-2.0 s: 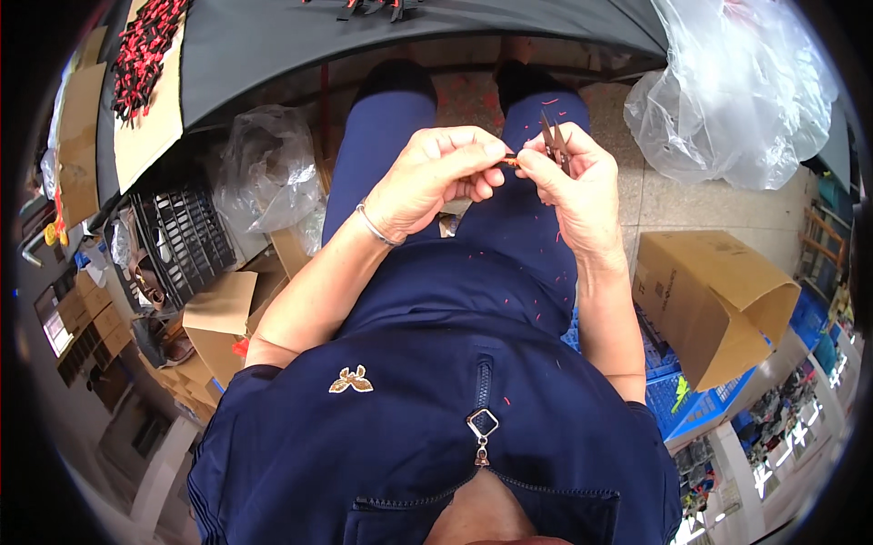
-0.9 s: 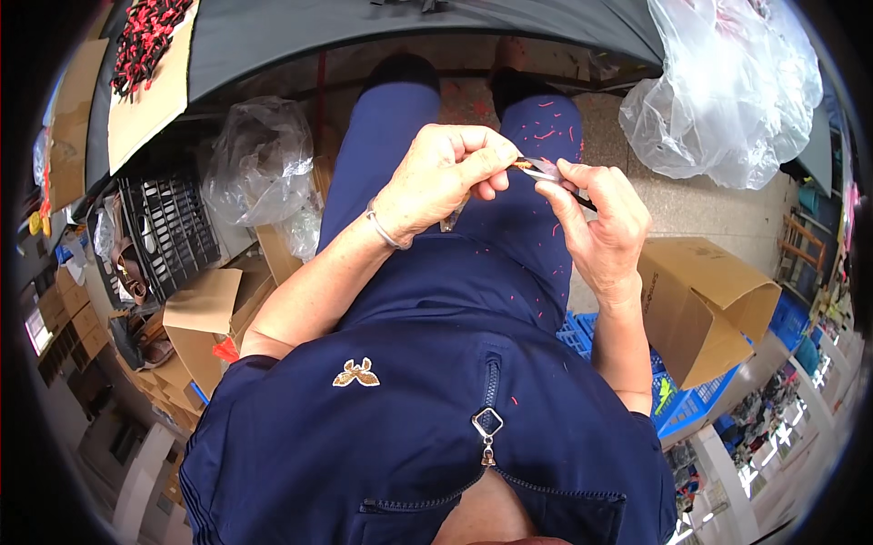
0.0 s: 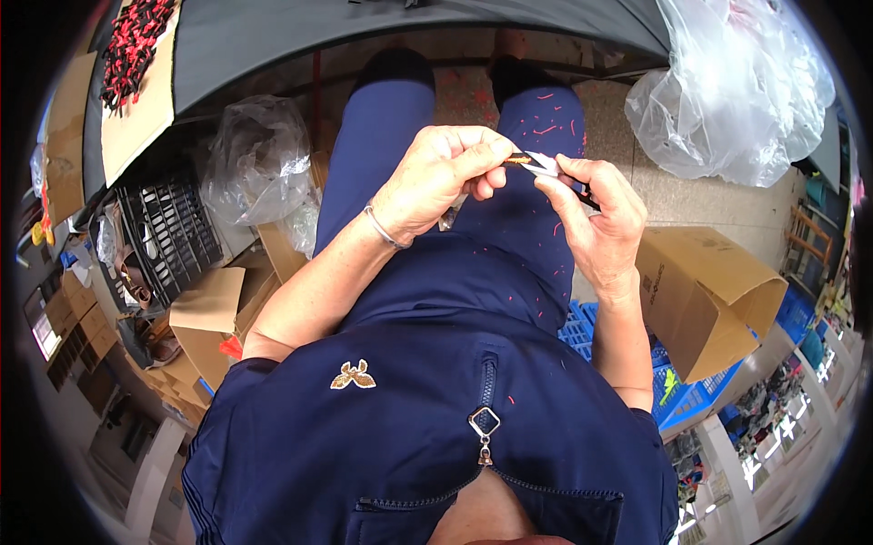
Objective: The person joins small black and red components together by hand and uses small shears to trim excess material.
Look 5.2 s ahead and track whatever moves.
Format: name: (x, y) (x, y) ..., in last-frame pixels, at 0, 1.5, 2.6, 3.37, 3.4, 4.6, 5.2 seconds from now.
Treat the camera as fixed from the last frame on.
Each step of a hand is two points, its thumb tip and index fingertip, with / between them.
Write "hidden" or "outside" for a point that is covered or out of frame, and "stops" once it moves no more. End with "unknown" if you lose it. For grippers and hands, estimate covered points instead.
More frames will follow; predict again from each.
small metal thread shears: (565, 178) (551, 157) (561, 127) (538, 94) (544, 99) (555, 114) (557, 132)
small black and red ribbon piece: (518, 159) (508, 140) hidden hidden hidden hidden hidden
small black and red ribbon piece: hidden hidden outside (486, 35) (494, 43) (522, 133) (513, 135)
left hand: (505, 142)/(512, 165) (500, 125)/(507, 146) outside (451, 57)/(453, 60) (459, 63)/(461, 65) (500, 141)/(502, 132) (494, 141)/(498, 145)
right hand: (545, 182)/(566, 166) (543, 163)/(558, 154) (549, 130)/(555, 118) (508, 102)/(535, 77) (513, 105)/(539, 81) (534, 116)/(541, 101) (525, 137)/(549, 105)

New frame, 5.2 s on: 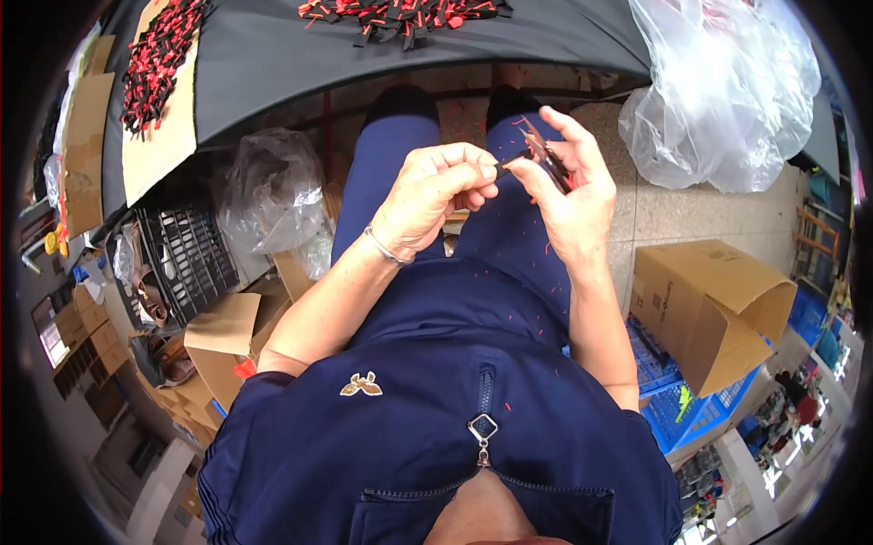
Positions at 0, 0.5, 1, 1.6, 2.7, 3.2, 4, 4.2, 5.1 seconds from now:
small metal thread shears: (547, 158) (542, 183) (546, 177) (551, 148) (542, 153) (543, 145) (538, 151) (537, 149) (548, 135)
small black and red ribbon piece: hidden hidden hidden hidden (321, 19) (357, 55) (495, 126) (499, 133) (510, 149)
left hand: (490, 170)/(495, 174) (487, 171)/(492, 175) (490, 164)/(497, 170) (236, 33)/(252, 12) (300, 21)/(304, 10) (351, 58)/(348, 54) (481, 141)/(486, 130) (486, 143)/(489, 134) (502, 164)/(499, 151)
right hand: (518, 165)/(539, 133) (523, 188)/(547, 175) (527, 178)/(547, 171) (538, 152)/(546, 144) (528, 156)/(536, 150) (522, 149)/(533, 138) (517, 153)/(545, 139) (517, 149)/(543, 139) (524, 136)/(533, 120)

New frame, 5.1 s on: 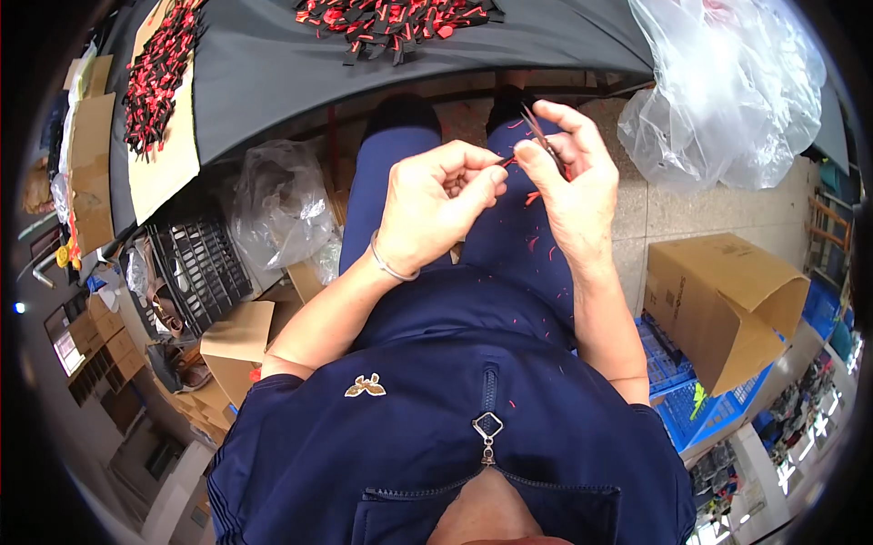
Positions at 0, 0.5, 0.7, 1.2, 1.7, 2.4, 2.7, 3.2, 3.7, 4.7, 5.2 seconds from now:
small metal thread shears: (546, 144) (545, 171) (548, 174) (548, 169) (557, 152) (539, 146) (531, 125) (511, 130) (522, 138) (528, 159) (546, 150)
small black and red ribbon piece: hidden hidden hidden hidden hidden (300, 0) (335, 35) (471, 102) (493, 119) (495, 146) (507, 161)
left hand: (499, 177)/(497, 162) (492, 164)/(499, 160) (496, 164)/(501, 163) (502, 163)/(505, 165) (153, 71)/(142, 63) (285, 10)/(282, 6) (321, 34)/(327, 33) (442, 114)/(452, 113) (465, 123)/(474, 127) (468, 144)/(478, 148) (487, 160)/(489, 163)
right hand: (520, 147)/(530, 129) (527, 175)/(549, 164) (527, 178)/(547, 167) (530, 167)/(547, 165) (542, 153)/(550, 144) (523, 147)/(530, 137) (512, 131)/(523, 118) (491, 136)/(513, 111) (509, 138)/(528, 129) (509, 166)/(527, 146) (521, 146)/(524, 132)

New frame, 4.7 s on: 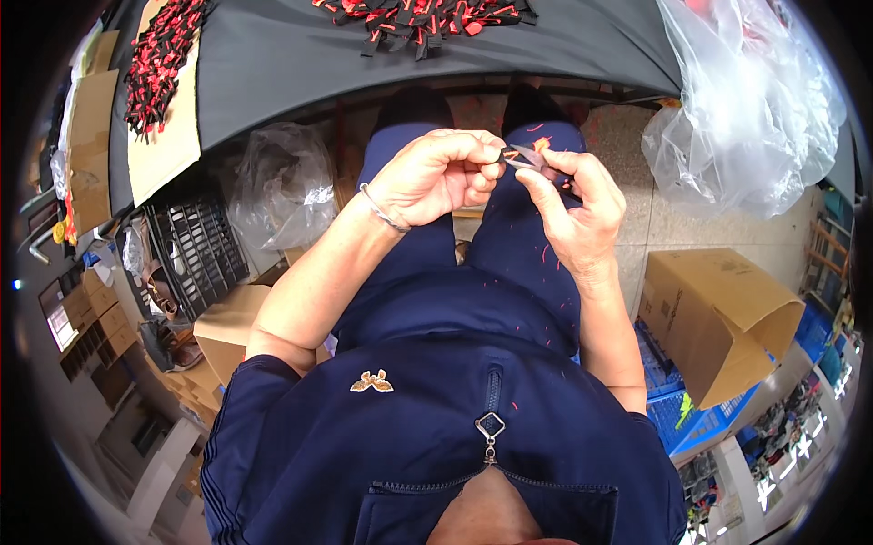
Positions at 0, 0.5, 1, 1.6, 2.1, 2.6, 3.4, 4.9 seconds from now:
small metal thread shears: (547, 170) (566, 162) (564, 174) (563, 189) (565, 190) (572, 170) (560, 161) (536, 149)
small black and red ribbon piece: (514, 154) (525, 170) (529, 175) (531, 162) (531, 165) (237, 9) hidden hidden
small black and red ribbon piece: hidden hidden hidden hidden hidden hidden outside (501, 123)
left hand: (487, 149)/(497, 155) (505, 168)/(506, 170) (509, 180)/(513, 177) (512, 169)/(515, 169) (510, 170)/(517, 169) (232, 64)/(255, 36) outside (489, 136)/(488, 91)
right hand: (526, 176)/(548, 157) (541, 157)/(545, 141) (540, 171)/(551, 156) (542, 187)/(562, 183) (543, 183)/(559, 180) (554, 168)/(563, 160) (541, 159)/(551, 152) (516, 144)/(526, 143)

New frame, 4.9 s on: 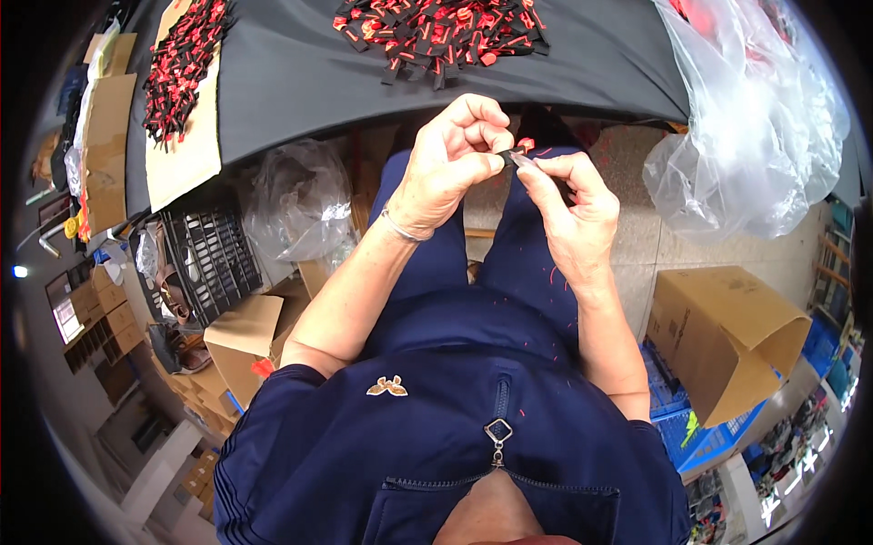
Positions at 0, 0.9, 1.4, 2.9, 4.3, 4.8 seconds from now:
small metal thread shears: (546, 177) (589, 197) (578, 223) (564, 196) (565, 201) (580, 212)
small black and red ribbon piece: (513, 153) (546, 209) (546, 192) hidden hidden hidden
small black and red ribbon piece: hidden hidden hidden hidden (518, 183) (536, 192)
left hand: (501, 165)/(501, 121) (528, 219)/(535, 210) (524, 207)/(530, 201) (268, 53)/(279, 34) (503, 183)/(518, 180) (520, 192)/(530, 191)
right hand: (527, 172)/(537, 170) (557, 196)/(570, 183) (558, 224)/(575, 217) (549, 196)/(557, 189) (543, 195)/(568, 190) (560, 208)/(582, 205)

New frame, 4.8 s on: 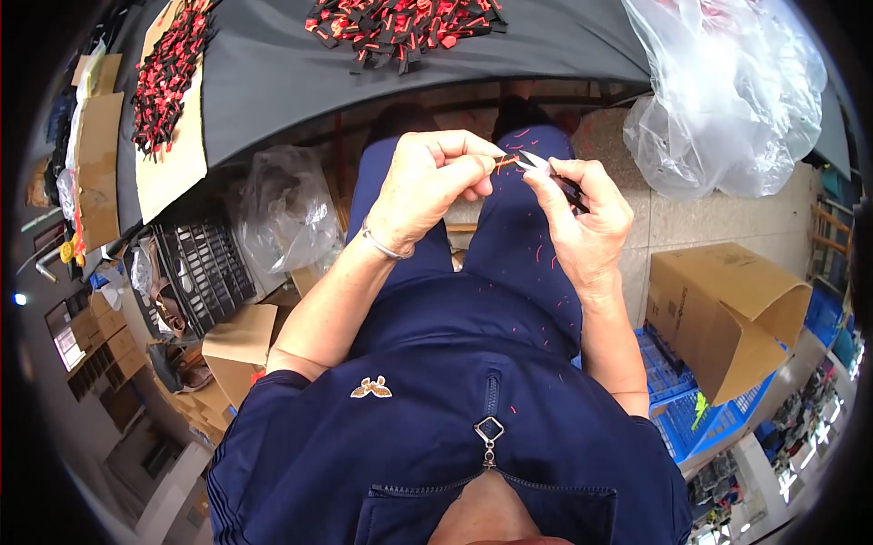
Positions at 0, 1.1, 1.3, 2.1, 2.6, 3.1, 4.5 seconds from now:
small black and red ribbon piece: (506, 161) (505, 166) (510, 169) (510, 175) (517, 178) (517, 175) (526, 185)
left hand: (490, 162)/(501, 161) (494, 161)/(504, 166) (497, 165)/(507, 171) (508, 177)/(517, 163) (504, 174)/(508, 177) (500, 172)/(508, 175) (519, 190)/(522, 180)
right hand: (534, 176)/(556, 171) (531, 178)/(554, 164) (530, 179)/(552, 168) (526, 165)/(531, 156) (544, 184)/(565, 167) (539, 193)/(561, 182) (532, 179)/(537, 191)

